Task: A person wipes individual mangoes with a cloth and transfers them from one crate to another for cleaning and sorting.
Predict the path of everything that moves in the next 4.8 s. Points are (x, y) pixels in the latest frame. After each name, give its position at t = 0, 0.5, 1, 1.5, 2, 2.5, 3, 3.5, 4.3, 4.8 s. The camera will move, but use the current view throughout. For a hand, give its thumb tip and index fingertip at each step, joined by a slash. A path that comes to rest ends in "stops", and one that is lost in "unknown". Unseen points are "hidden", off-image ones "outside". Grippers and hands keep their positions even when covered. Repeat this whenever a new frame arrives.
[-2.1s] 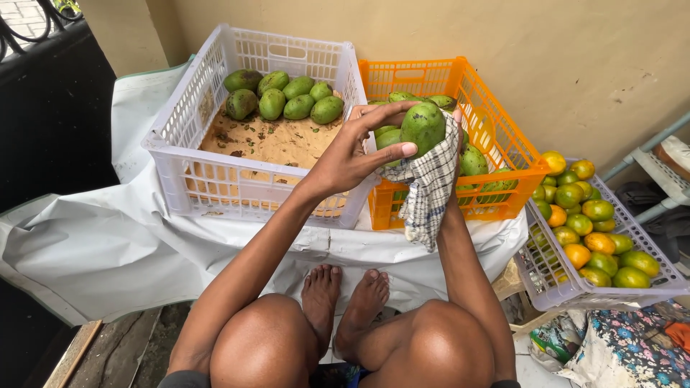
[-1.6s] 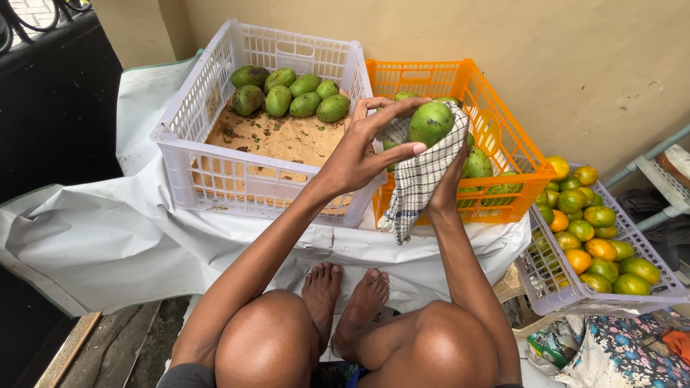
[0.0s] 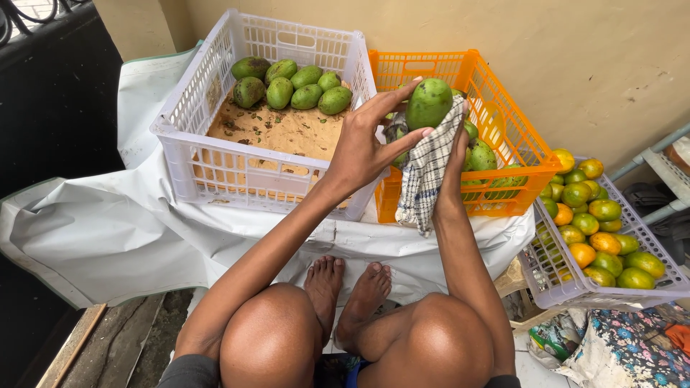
smooth green mango: (429, 105) (437, 125) (435, 109) (432, 118) (424, 105) (432, 121) (424, 116) (401, 132) (411, 134) (445, 112)
checkered cloth: hidden (439, 175) (425, 170) (406, 175) (413, 177) (426, 167) (395, 175) (393, 178) (407, 183) (436, 175)
left hand: (429, 133)/(419, 80) (426, 150)/(433, 103) (427, 137)/(425, 84) (420, 145)/(431, 97) (423, 132)/(416, 81) (429, 148)/(431, 97) (412, 136)/(426, 100) (396, 151)/(417, 120) (414, 156)/(431, 122) (436, 139)/(442, 83)

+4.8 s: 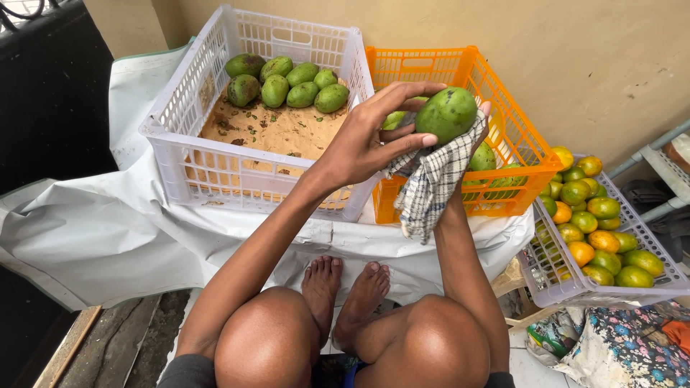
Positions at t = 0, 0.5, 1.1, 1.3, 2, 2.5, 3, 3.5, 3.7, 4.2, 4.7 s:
smooth green mango: (446, 115) (427, 109) (430, 87) (443, 78) (499, 102) (489, 140) (484, 148) stops
checkered cloth: (436, 178) (426, 173) (494, 173) (561, 180) (610, 194) (628, 207) (555, 170) (512, 153) (486, 139) (388, 116) (359, 118)
left hand: (436, 141)/(443, 83) (424, 137)/(425, 78) (429, 114)/(414, 60) (443, 102)/(431, 54) (498, 122)/(498, 82) (491, 150)/(488, 124) (485, 156)/(477, 132) (362, 89)/(367, 61) (286, 81)/(273, 65) (254, 87)/(242, 73) (253, 90)/(238, 87)
right hand: (474, 105)/(436, 103) (473, 103)/(434, 113) (528, 112)/(499, 140) (580, 113)/(553, 139) (617, 150)/(603, 165) (647, 170)/(639, 180) (605, 116)/(604, 129) (537, 77)/(547, 118) (487, 62)/(499, 89) (367, 68)/(392, 79) (348, 97)/(361, 86)

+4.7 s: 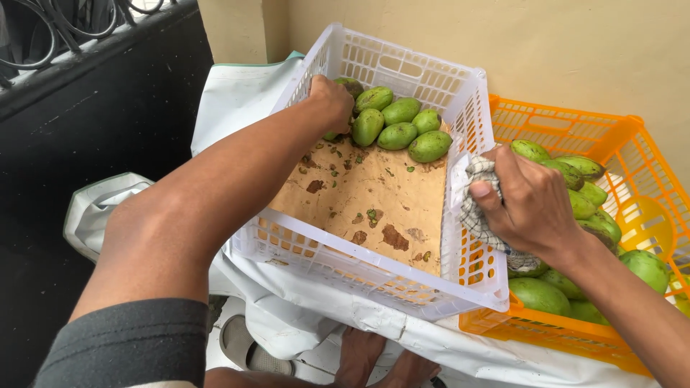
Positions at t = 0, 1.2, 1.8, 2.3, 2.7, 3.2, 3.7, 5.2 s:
checkered cloth: (482, 210) outside (555, 299) (505, 313) (506, 309) (585, 300) (562, 323) (555, 297)
green mango with brown blotches: (335, 129) (595, 133) (544, 206) (487, 164) (478, 165) (571, 215) (574, 252) (558, 193)
left hand: (345, 122)/(330, 115) (610, 148)/(541, 83) (576, 235)/(512, 153) (497, 178)/(449, 134) (497, 170)/(455, 124) (589, 244)/(550, 169) (596, 282)/(591, 202) (595, 224)/(550, 146)
right hand: (477, 186)/(492, 166) outside (636, 262)/(644, 244) (520, 233)/(514, 164) (513, 226)/(510, 154) (657, 294)/(689, 268) (623, 282)/(619, 229) (571, 273)/(589, 212)

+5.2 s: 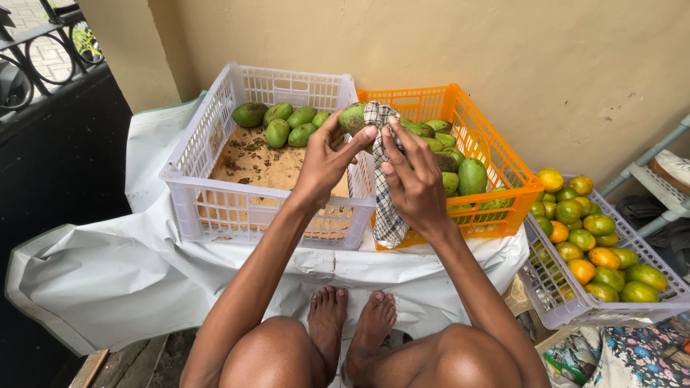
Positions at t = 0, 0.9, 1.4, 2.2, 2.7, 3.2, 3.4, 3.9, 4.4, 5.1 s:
checkered cloth: (386, 183) (394, 190) (379, 170) (384, 190) (384, 195) (383, 195) (387, 187) (396, 176) (390, 180) (384, 188)
green mango with brown blotches: (358, 120) (393, 143) (368, 126) (382, 128) (381, 126) (373, 137) (381, 136) (385, 128) (385, 127) (380, 136)
left hand: (379, 130)/(359, 101) (394, 166)/(383, 120) (380, 153)/(360, 110) (376, 147)/(371, 119) (374, 144)/(369, 115) (383, 147)/(375, 114) (377, 156)/(370, 122) (385, 146)/(378, 112) (367, 138)/(373, 120) (371, 134)/(381, 112)
right hand: (387, 165)/(382, 128) (421, 152)/(418, 114) (381, 177)/(369, 130) (402, 162)/(398, 125) (375, 178)/(402, 126) (368, 176)/(400, 131) (360, 187)/(411, 128) (384, 166)/(411, 131) (381, 166)/(409, 127) (370, 174)/(405, 126)

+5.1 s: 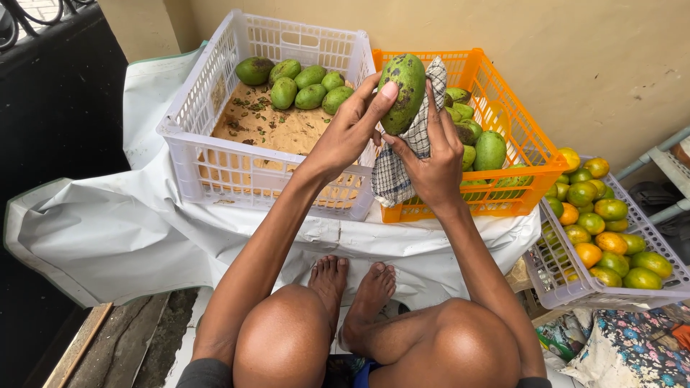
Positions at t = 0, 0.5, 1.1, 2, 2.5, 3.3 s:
left hand: (394, 89)/(404, 66) (398, 104)/(382, 64) (402, 116)/(389, 63) (409, 108)/(416, 100) (397, 99)/(405, 89) (401, 106)/(395, 79)
right hand: (387, 136)/(430, 83) (389, 137)/(413, 99) (402, 153)/(417, 87) (425, 140)/(432, 82) (416, 131)/(420, 90) (415, 138)/(410, 90)

